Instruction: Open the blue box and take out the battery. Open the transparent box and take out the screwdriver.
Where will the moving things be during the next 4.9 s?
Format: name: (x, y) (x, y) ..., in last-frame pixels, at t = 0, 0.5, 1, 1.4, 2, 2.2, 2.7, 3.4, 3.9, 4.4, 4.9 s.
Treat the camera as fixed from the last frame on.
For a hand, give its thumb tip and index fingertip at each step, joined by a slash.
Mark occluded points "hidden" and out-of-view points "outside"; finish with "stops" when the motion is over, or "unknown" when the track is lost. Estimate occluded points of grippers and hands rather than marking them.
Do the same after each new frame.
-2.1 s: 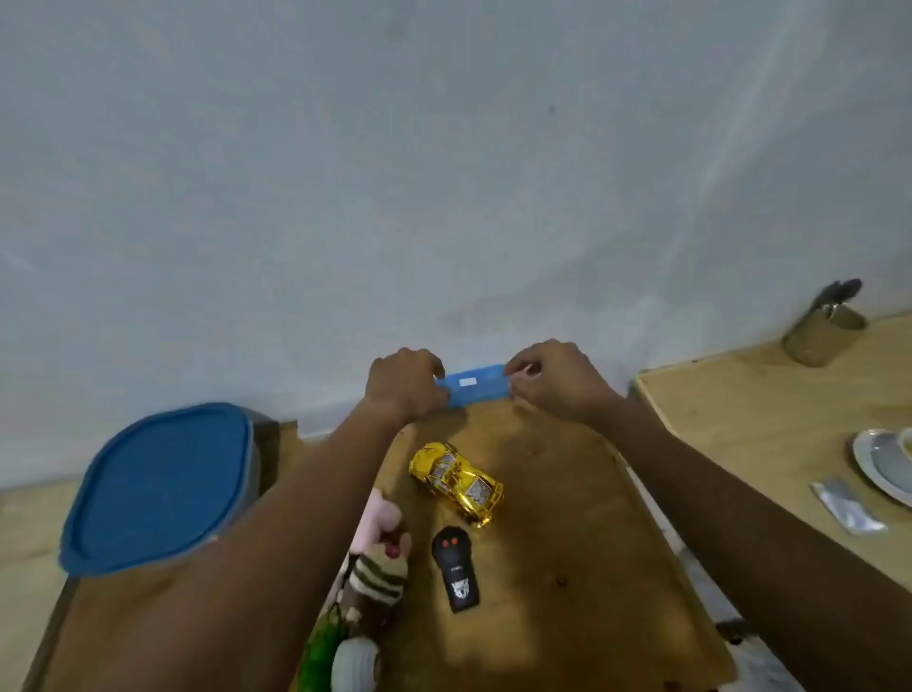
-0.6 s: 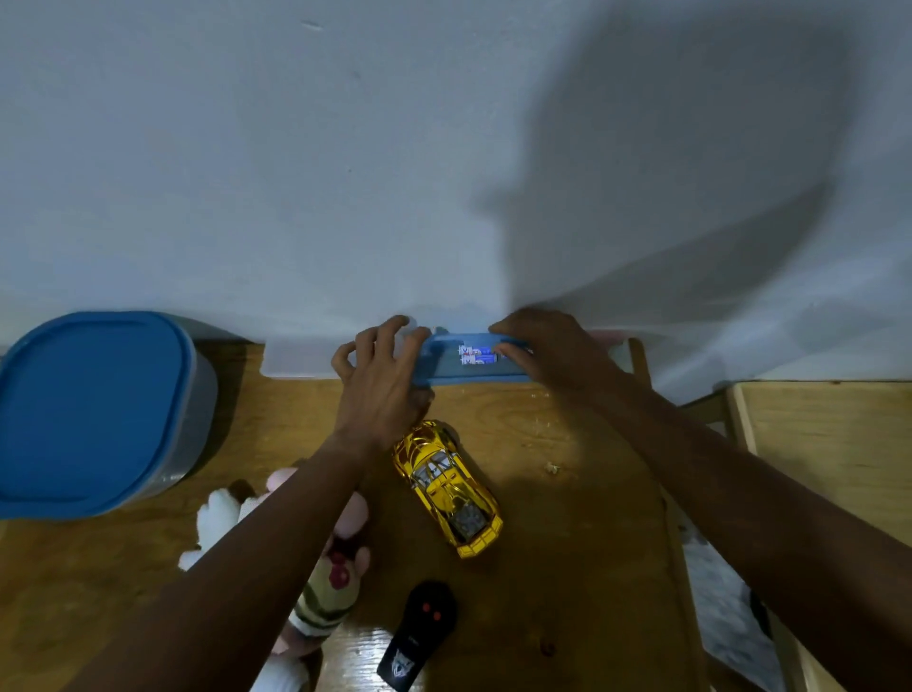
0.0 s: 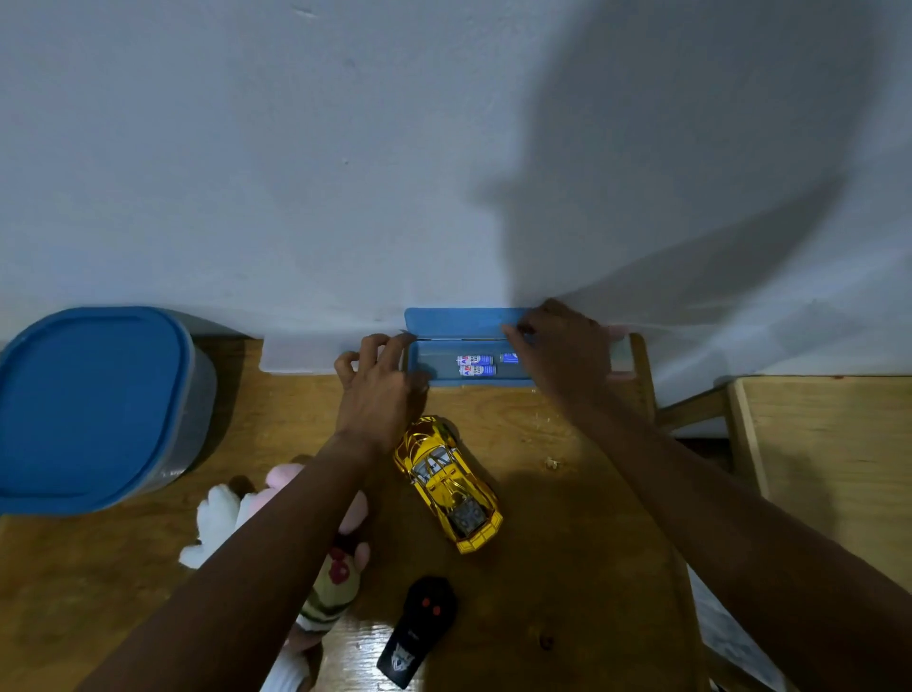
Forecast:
transparent hinged plastic box: (316, 354) (316, 354) (316, 354) (316, 354) (316, 354) (316, 354) (316, 354) (316, 354) (316, 354) (337, 352) (305, 356)
bunch of three blue-white batteries: (482, 364) (476, 356) (466, 364) (468, 367) (511, 412) (510, 416) (504, 391) stops
left hand: (422, 395)/(420, 380) (421, 395)/(422, 384) (423, 389)/(423, 374) (424, 387)/(424, 368) (422, 391)/(423, 374) (421, 389)/(421, 369) (424, 391)/(423, 371) (422, 382)/(413, 349) (426, 371)/(418, 347) (316, 388)/(277, 334) (297, 382)/(276, 347)
right hand: (509, 324)/(524, 339) (516, 351)/(508, 350) (478, 369)/(480, 369) (472, 372)/(464, 358) (512, 422)/(527, 429) (512, 428)/(510, 413) (517, 380)/(523, 355) (539, 402)/(529, 374) (541, 388)/(527, 363) (372, 381)/(365, 358) (339, 379)/(345, 355)

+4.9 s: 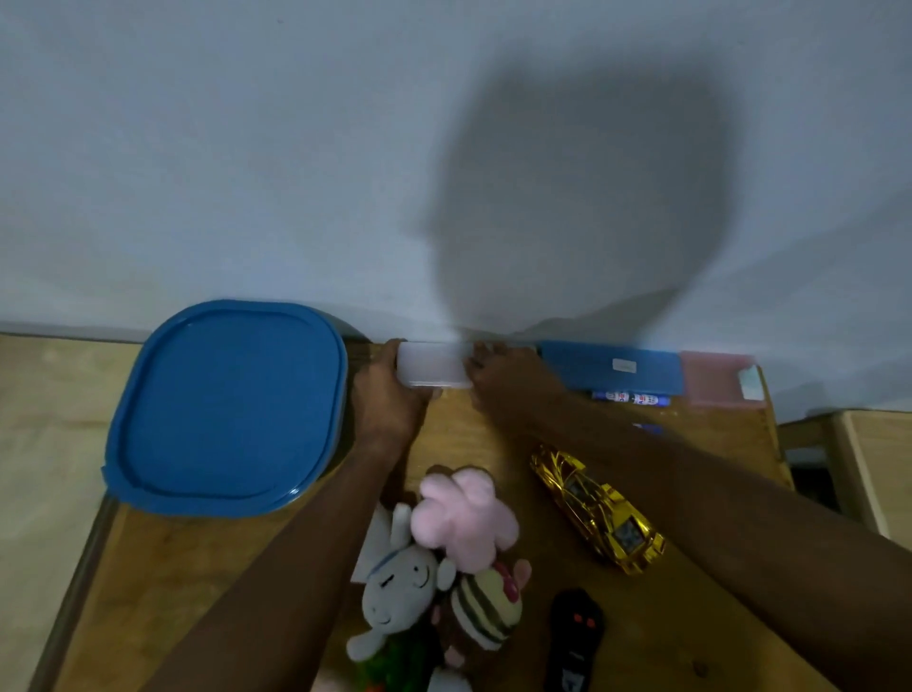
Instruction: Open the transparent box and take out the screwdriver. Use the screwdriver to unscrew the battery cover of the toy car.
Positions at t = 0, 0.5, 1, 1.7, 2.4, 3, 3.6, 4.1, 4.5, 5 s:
transparent hinged plastic box: (449, 364) (446, 365) (462, 368) (464, 375) (492, 410) (611, 516) stops
black-handled screwdriver: hidden hidden (488, 369) (483, 375) (615, 394) (725, 577) (809, 530) outside (891, 634) outside
gold toy car: (598, 509) (598, 509) (598, 509) (598, 509) (598, 509) (599, 505) (749, 425) (712, 568) (662, 573) (698, 557)
black battery cover: hidden hidden hidden hidden hidden hidden hidden (739, 583) (689, 590) (721, 574)
left hand: (436, 389)/(416, 352) (437, 395)/(415, 355) (436, 400)/(424, 375) (446, 395)/(426, 388) (481, 407)/(465, 388) (661, 493)/(540, 448) (779, 448)/(764, 361) (739, 548)/(754, 527) (696, 577)/(688, 538) (695, 545)/(726, 533)
right hand: (479, 389)/(479, 365) (475, 380)/(486, 367) (500, 340)/(509, 336) (498, 378)/(494, 368) (605, 409)/(611, 395) (710, 585)/(717, 577) (787, 514)/(786, 525) (869, 557)/(860, 566) (830, 596)/(803, 571) (862, 594)/(834, 578)

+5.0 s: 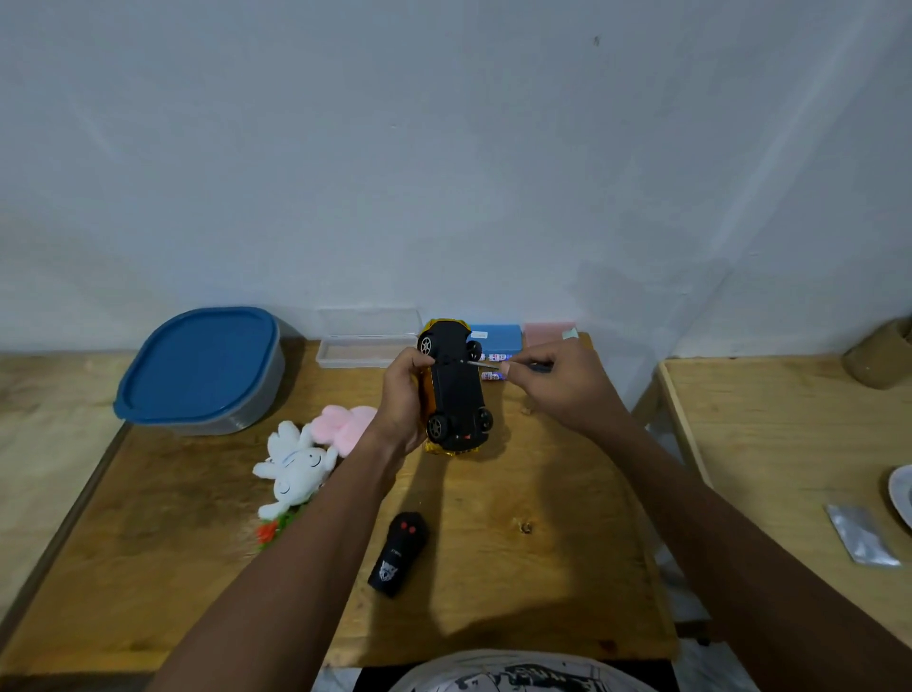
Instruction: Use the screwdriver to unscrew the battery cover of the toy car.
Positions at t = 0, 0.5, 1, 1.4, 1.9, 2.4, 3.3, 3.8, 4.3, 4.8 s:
black-handled screwdriver: (522, 367) (526, 344) (528, 334) (523, 333) (529, 365) (503, 391) (506, 396) (507, 395) (507, 401) (510, 404)
gold toy car: (453, 385) (459, 362) (459, 357) (469, 367) (478, 415) (457, 432) (459, 441) (461, 442) stops
black battery cover: (457, 385) (464, 362) (465, 358) (474, 367) (481, 413) (460, 430) (462, 438) (464, 439) stops
left hand: (431, 360)/(461, 363) (436, 332)/(477, 339) (448, 333)/(468, 341) (454, 335)/(485, 345) (467, 383)/(488, 390) (444, 405)/(467, 407) (460, 406)/(473, 418) (465, 411)/(477, 425) (471, 409)/(478, 422) (472, 414)/(480, 427)
right hand: (504, 362)/(502, 365) (513, 339)/(508, 342) (511, 331)/(517, 357) (521, 336)/(503, 323) (516, 381)/(516, 371) (496, 396)/(487, 368) (490, 403)/(483, 364) (493, 396)/(486, 357) (495, 382)/(495, 358) (504, 375)/(501, 355)

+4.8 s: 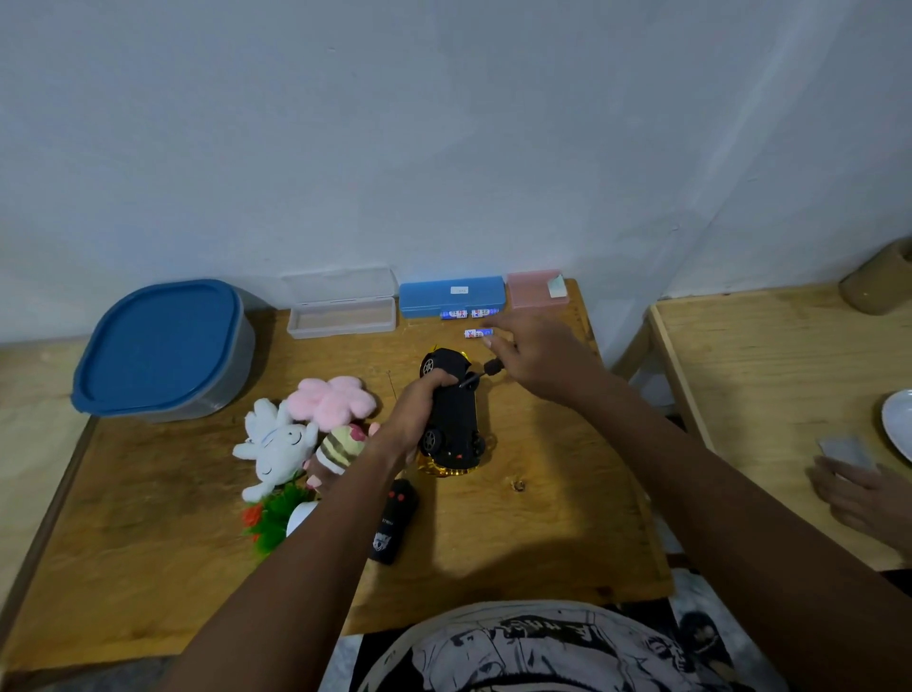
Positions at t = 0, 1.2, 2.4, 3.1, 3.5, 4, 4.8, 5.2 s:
black-handled screwdriver: (493, 367) (492, 359) (490, 338) (481, 350) (525, 392) (533, 395) (489, 366) (489, 366)
left hand: (455, 378)/(465, 390) (450, 373)/(462, 384) (444, 368)/(466, 372) (448, 369)/(469, 373) (434, 383)/(448, 392) (430, 401)/(454, 395) (423, 396)/(456, 392) (430, 392)/(455, 390)
right hand: (485, 336)/(481, 314) (488, 364)/(476, 351) (477, 361)/(476, 353) (468, 367)/(469, 366) (520, 404)/(525, 424) (524, 415)/(525, 413) (438, 414)/(435, 373) (437, 418)/(441, 384)

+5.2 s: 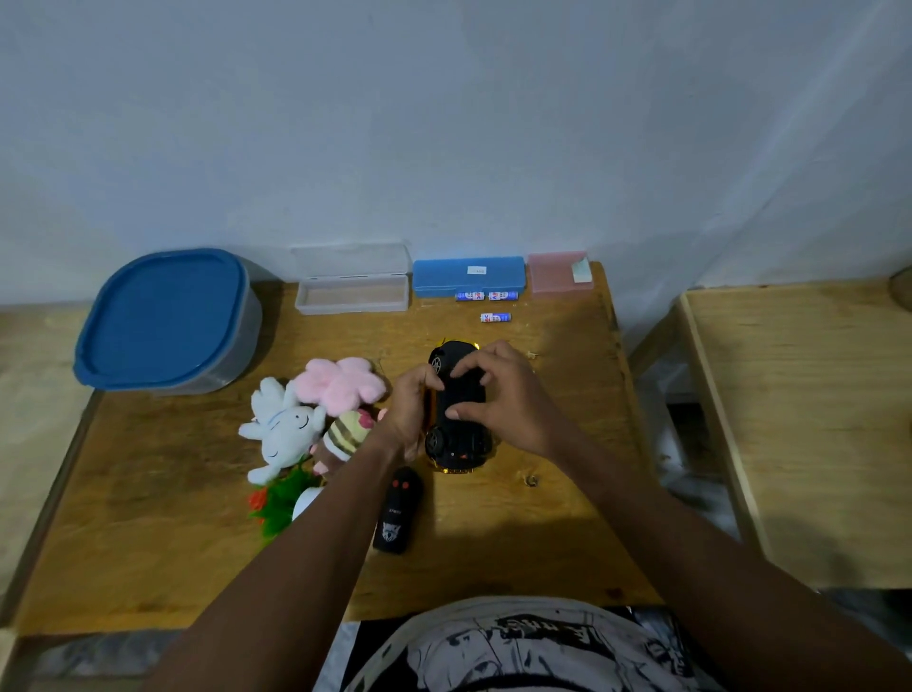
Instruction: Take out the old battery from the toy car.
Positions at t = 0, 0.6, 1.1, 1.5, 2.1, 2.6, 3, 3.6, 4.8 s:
gold toy car: (459, 407) (421, 387) (438, 399) (456, 392) (461, 384) (462, 388) (462, 389) (456, 384) (453, 397)
black battery cover: (463, 391) (483, 368) (480, 394) hidden hidden hidden hidden hidden hidden
blue-white AA battery: hidden (423, 373) (437, 385) (454, 379) (463, 371) (464, 375) (463, 376) (479, 366) (496, 376)
blue-white AA battery: hidden (421, 384) (438, 396) (456, 391) (460, 385) (459, 388) (459, 389) (454, 381) (464, 380)
blue-white AA battery: hidden (423, 395) (440, 408) (459, 403) (464, 397) (465, 401) (463, 401) (458, 392) (461, 392)
left hand: (444, 384)/(470, 382) (415, 377)/(440, 374) (425, 384)/(453, 380) (436, 376)/(469, 373) (454, 364)/(460, 347) (444, 366)/(478, 364) (441, 365)/(476, 367) (432, 358)/(468, 356) (453, 355)/(477, 372)
right hand: (450, 412)/(455, 377) (490, 361)/(487, 352) (483, 373)/(483, 364) (473, 378)/(474, 362) (465, 380)/(483, 350) (469, 385)/(479, 366) (472, 383)/(479, 371) (484, 371)/(483, 354) (471, 388)/(455, 368)

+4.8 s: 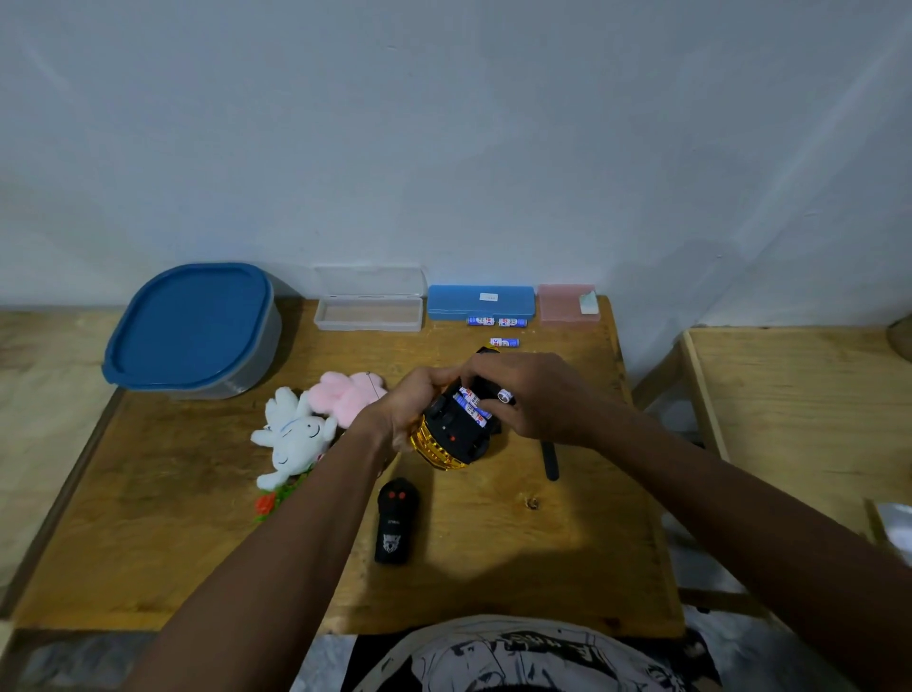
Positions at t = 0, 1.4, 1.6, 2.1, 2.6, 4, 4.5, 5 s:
gold toy car: (462, 414) (470, 403) (469, 396) (460, 382) stops
blue-white AA battery: (504, 395) (508, 385) (525, 367) (521, 383) (514, 383) (511, 380) (497, 373) (511, 386)
blue-white AA battery: (473, 398) (475, 375) (490, 361) (507, 380) (502, 379) (492, 383) (476, 373) (508, 397)
blue-white AA battery: (470, 410) (476, 403) (470, 399) (463, 392) (459, 388) (456, 390) (455, 377) (496, 376)
left hand: (464, 374)/(486, 392) (458, 361)/(487, 373) (455, 354)/(482, 362) (441, 358)/(475, 368) (443, 354)/(456, 351) (429, 360)/(465, 359) (443, 361)/(481, 370) (434, 357)/(474, 364)
right hand: (481, 406)/(466, 386) (476, 383)/(472, 356) (487, 356)/(482, 347) (487, 381)/(488, 384) (484, 376)/(478, 372) (468, 390)/(467, 378) (452, 374)/(453, 361) (488, 362)/(471, 362)

